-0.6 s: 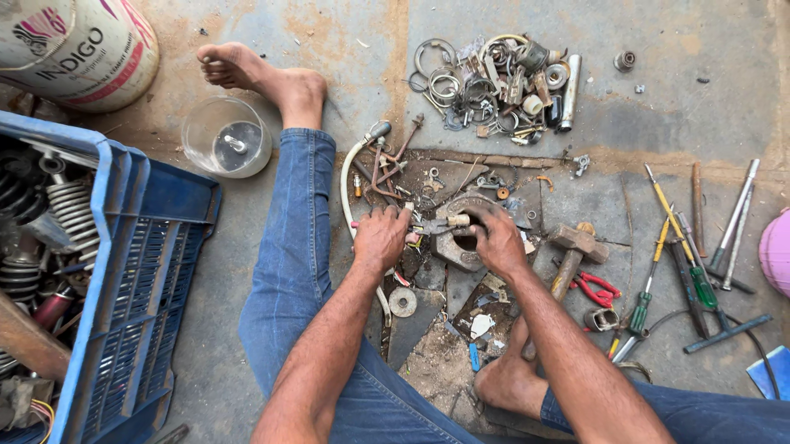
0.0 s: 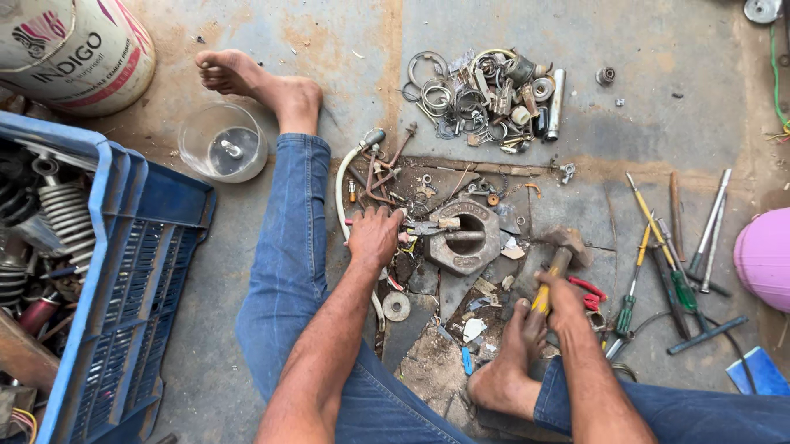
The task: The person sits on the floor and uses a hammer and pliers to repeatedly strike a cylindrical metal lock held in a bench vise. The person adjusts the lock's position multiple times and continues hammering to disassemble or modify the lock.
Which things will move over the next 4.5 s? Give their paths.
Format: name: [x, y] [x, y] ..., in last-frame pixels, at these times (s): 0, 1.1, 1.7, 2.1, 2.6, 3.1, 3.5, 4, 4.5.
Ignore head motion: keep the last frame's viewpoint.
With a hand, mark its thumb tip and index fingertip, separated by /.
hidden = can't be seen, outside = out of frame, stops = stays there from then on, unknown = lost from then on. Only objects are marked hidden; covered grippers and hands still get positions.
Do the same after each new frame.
wooden-handled hammer: [558, 265] [512, 220] [496, 234] [540, 227] [485, 233] [497, 228] [479, 241] [551, 206] [603, 186]
left hand: [390, 228]/[393, 220] [383, 224]/[385, 218] [388, 236]/[388, 226] [388, 235]/[388, 228] [386, 238]/[388, 227] [392, 238]/[392, 229] [395, 242]/[393, 235] [390, 242]/[389, 235] [397, 248]/[386, 236]
right hand: [536, 273]/[535, 277] [497, 261]/[518, 257] [484, 276]/[504, 272] [529, 260]/[533, 259] [484, 264]/[496, 269] [495, 258]/[501, 268] [477, 261]/[485, 272] [501, 246]/[506, 241] [570, 244]/[562, 253]

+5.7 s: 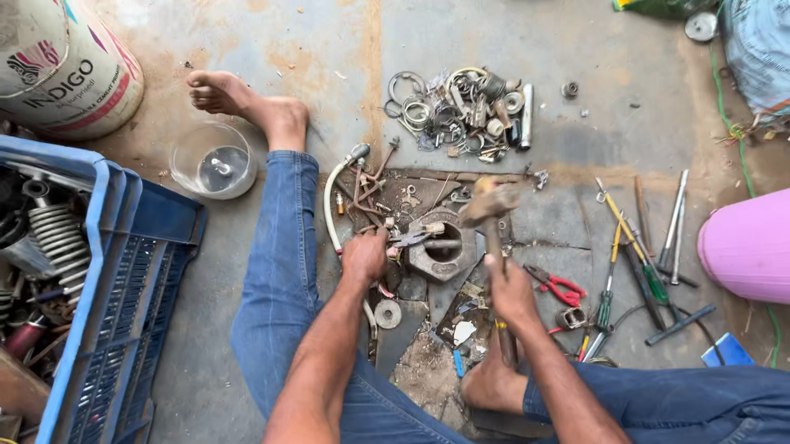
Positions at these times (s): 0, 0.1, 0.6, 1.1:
wooden-handled hammer: [492, 234] [517, 225] [554, 271] [534, 277]
pliers with worn pink handles: [405, 241] [408, 234] [421, 230] [419, 233]
small cylindrical metal lock: [434, 228] [436, 221] [443, 216] [420, 208]
left hand: [382, 250]/[382, 237] [384, 254]/[385, 236] [417, 244]/[417, 234] [443, 263]/[425, 250]
right hand: [492, 257]/[492, 274] [512, 243]/[505, 260] [531, 274]/[533, 281] [547, 252]/[571, 258]

